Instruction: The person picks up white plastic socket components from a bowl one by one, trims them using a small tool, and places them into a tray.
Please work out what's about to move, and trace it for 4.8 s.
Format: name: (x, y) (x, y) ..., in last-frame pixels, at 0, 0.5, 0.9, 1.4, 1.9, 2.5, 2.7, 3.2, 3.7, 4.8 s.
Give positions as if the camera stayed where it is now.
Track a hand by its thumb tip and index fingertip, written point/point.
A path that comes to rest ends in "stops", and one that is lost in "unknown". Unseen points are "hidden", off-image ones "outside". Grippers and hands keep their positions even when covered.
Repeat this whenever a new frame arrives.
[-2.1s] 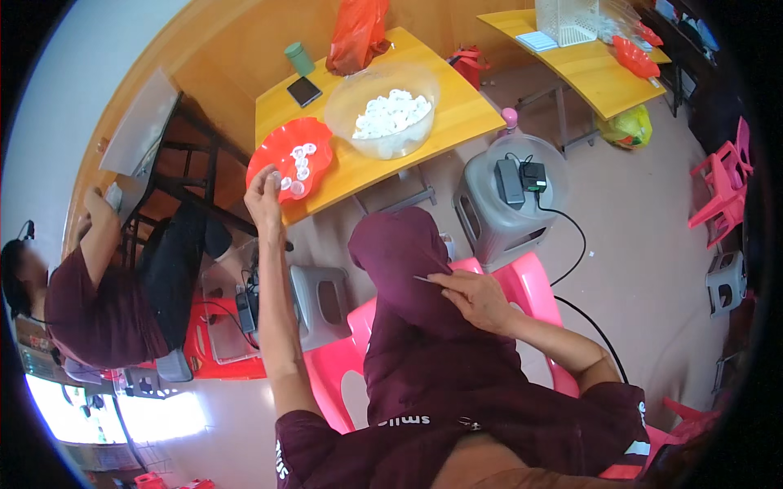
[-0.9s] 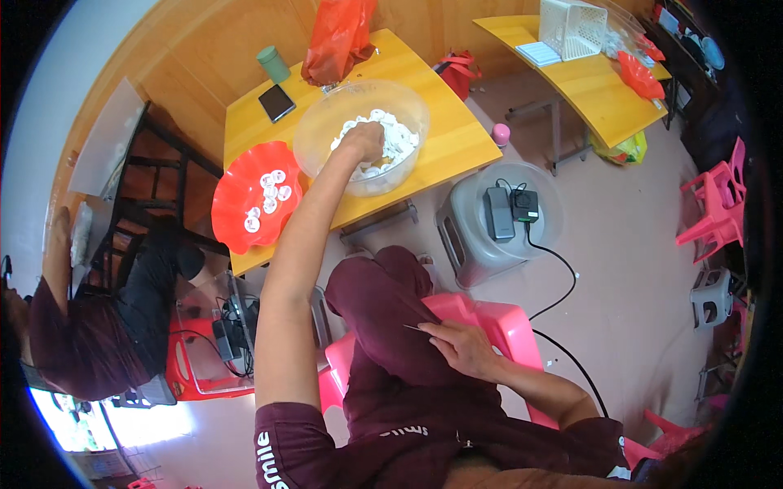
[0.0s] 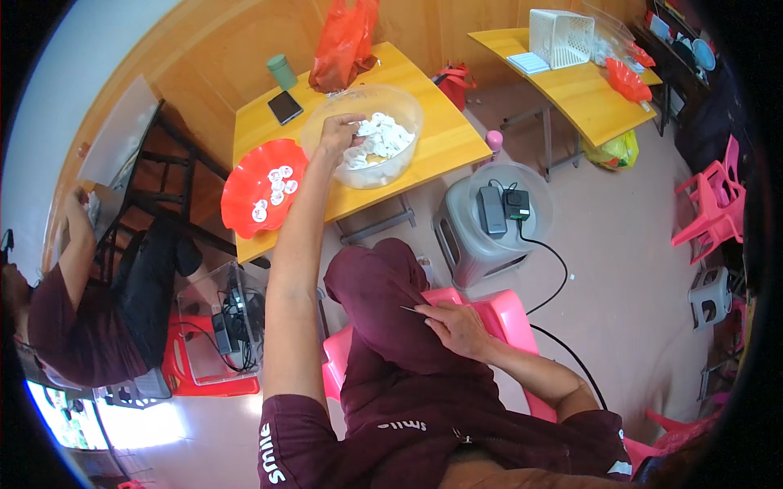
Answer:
small trimming tool with yellow and black handle: (420, 312) (418, 312) (447, 302) (430, 269) (432, 278) (435, 277) (439, 276) (427, 293) (452, 261) (419, 293)
round white plastic socket: hidden (365, 127) (404, 209) (385, 264) (405, 272) (388, 282) (393, 284) (410, 307) (426, 277) (380, 274)
left hand: (359, 126)/(367, 119) (368, 129)/(370, 128) (384, 199)/(405, 187) (368, 266)/(378, 244) (389, 274)/(397, 253) (367, 282)/(374, 266) (372, 284)/(378, 269) (390, 281)/(413, 276) (415, 291)/(412, 253) (371, 287)/(372, 249)
right hand: (429, 321)/(421, 308) (429, 320)/(420, 307) (442, 305)/(433, 289) (423, 283)/(419, 253) (412, 286)/(410, 252) (421, 288)/(414, 257) (421, 288)/(414, 257) (415, 300)/(406, 270) (427, 273)/(428, 261) (419, 296)/(395, 277)

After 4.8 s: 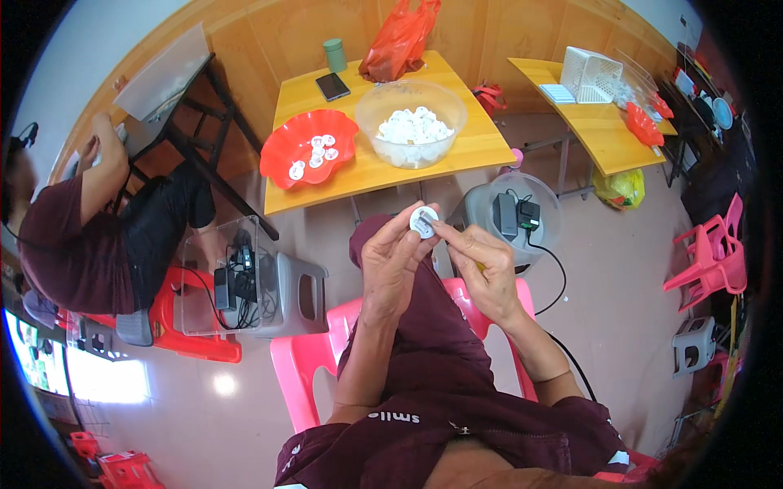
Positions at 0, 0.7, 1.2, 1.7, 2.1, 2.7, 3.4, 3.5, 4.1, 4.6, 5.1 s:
round white plastic socket: (423, 222) (422, 227) (420, 227) (420, 225) (423, 224) (422, 223) (416, 226) stops
left hand: (415, 231)/(418, 202) (410, 232)/(419, 203) (412, 235)/(416, 206) (412, 231)/(412, 205) (415, 232)/(416, 204) (417, 231)/(418, 200) (420, 236)/(411, 206) stops

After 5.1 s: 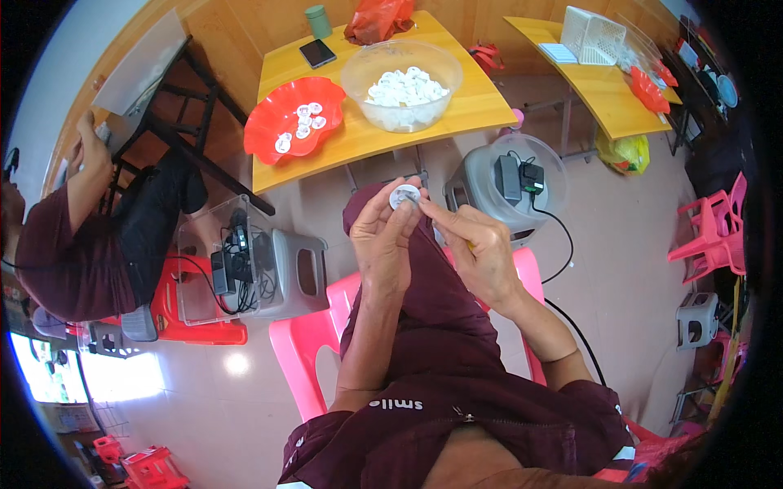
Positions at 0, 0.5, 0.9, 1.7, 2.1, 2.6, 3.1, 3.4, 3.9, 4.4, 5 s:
small trimming tool with yellow and black handle: (448, 227) (442, 225) (443, 224) (447, 219) (453, 221) (447, 226) (444, 220) (459, 217) (459, 208) (457, 220) (461, 219)
round white plastic socket: (405, 198) (404, 200) (410, 200) (414, 197) (413, 198) (407, 201) (410, 198) (410, 194) (417, 197) stops
left hand: (408, 203)/(400, 178) (408, 203)/(398, 181) (411, 204)/(406, 181) (402, 198)/(411, 176) (401, 201)/(410, 177) (409, 203)/(405, 181) (407, 199)/(405, 182) (397, 197)/(409, 179) (396, 197)/(416, 185) stops
right hand: (445, 225)/(427, 202) (437, 226)/(422, 204) (442, 230)/(424, 204) (447, 227)/(430, 202) (450, 231)/(430, 203) (444, 238)/(424, 207) (443, 227)/(425, 197) (462, 232)/(439, 195) (468, 223)/(447, 190) (465, 231)/(449, 208) (460, 231)/(446, 202)

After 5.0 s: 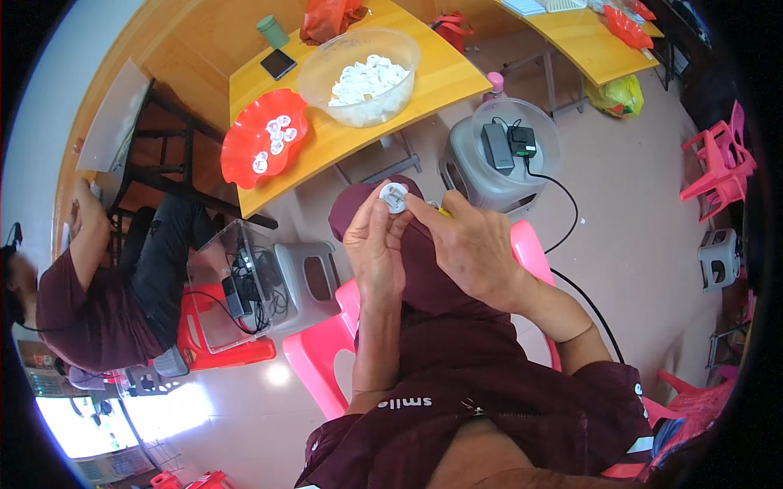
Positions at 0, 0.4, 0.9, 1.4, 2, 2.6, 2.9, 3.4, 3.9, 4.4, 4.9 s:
small trimming tool with yellow and black handle: (438, 210) (438, 201) (440, 196) (435, 199) (418, 233) (430, 229) (434, 231) (432, 224) (427, 228) (390, 229) (393, 256)
round white plastic socket: (394, 198) (393, 197) (389, 202) (373, 204) (372, 216) (378, 205) (372, 207) (375, 209) (368, 203) (260, 158) (263, 157)
left hand: (378, 201)/(386, 182) (372, 201)/(388, 181) (363, 204)/(386, 189) (348, 209)/(370, 192) (355, 222)/(359, 198) (370, 214)/(364, 194) (353, 215)/(358, 190) (358, 216)/(361, 194) (351, 212)/(353, 189) (261, 154)/(255, 148) (361, 79)/(359, 73)
right hand: (440, 223)/(419, 196) (452, 217)/(427, 192) (448, 207)/(429, 182) (445, 211)/(426, 190) (429, 239)/(399, 220) (428, 239)/(400, 214) (431, 243)/(402, 215) (430, 237)/(399, 209) (429, 239)/(401, 213) (406, 238)/(391, 220) (405, 265)/(392, 250)

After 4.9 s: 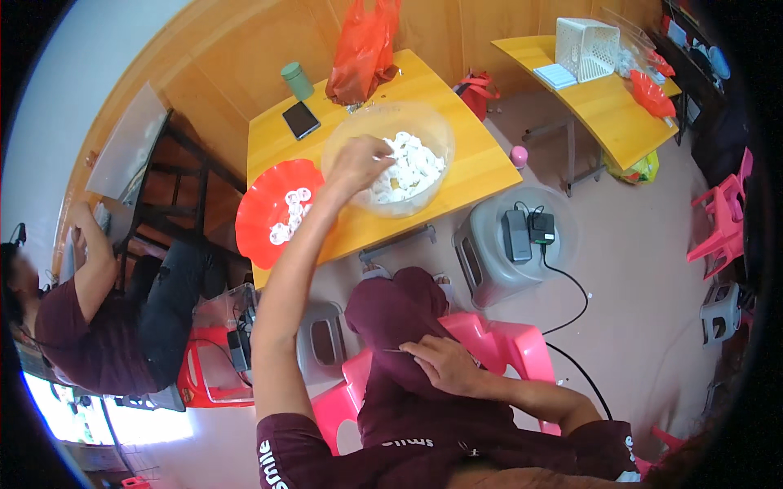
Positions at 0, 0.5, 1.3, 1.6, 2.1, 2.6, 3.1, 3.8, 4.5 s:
small trimming tool with yellow and black handle: (406, 352) (407, 350) (483, 287) (479, 311) (497, 350) (493, 348) (489, 337) (459, 355) (441, 356)
round white plastic socket: hidden hidden (429, 278) (446, 322) (446, 360) (445, 352) (447, 350) (411, 331) (403, 334)
left hand: (389, 162)/(387, 153) (418, 166)/(418, 151) (423, 287)/(431, 266) (438, 326)/(452, 304) (443, 355)/(459, 333) (437, 348)/(455, 314) (427, 355)/(451, 320) (394, 341)/(403, 310) (390, 346)/(392, 310)
right hand: (417, 360)/(406, 347) (419, 359)/(405, 345) (462, 292)/(460, 271) (450, 315)/(451, 300) (465, 360)/(464, 350) (463, 356)/(454, 347) (461, 346)/(457, 338) (451, 356)/(439, 329) (441, 356)/(420, 345)

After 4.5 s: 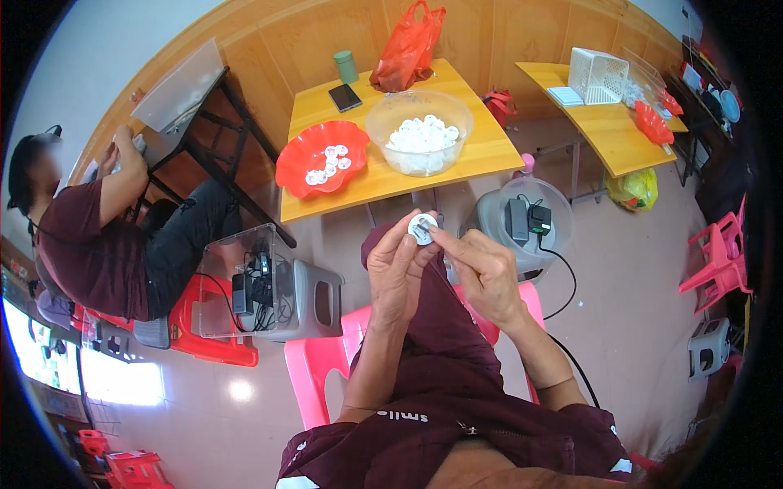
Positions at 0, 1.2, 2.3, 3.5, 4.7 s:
small trimming tool with yellow and black handle: (453, 247) (476, 255) (471, 254) (457, 257) (457, 260)
right hand: (452, 253)/(438, 229) (474, 270)/(450, 238) (470, 273)/(454, 236) (451, 270)/(434, 232) (456, 273)/(434, 242)

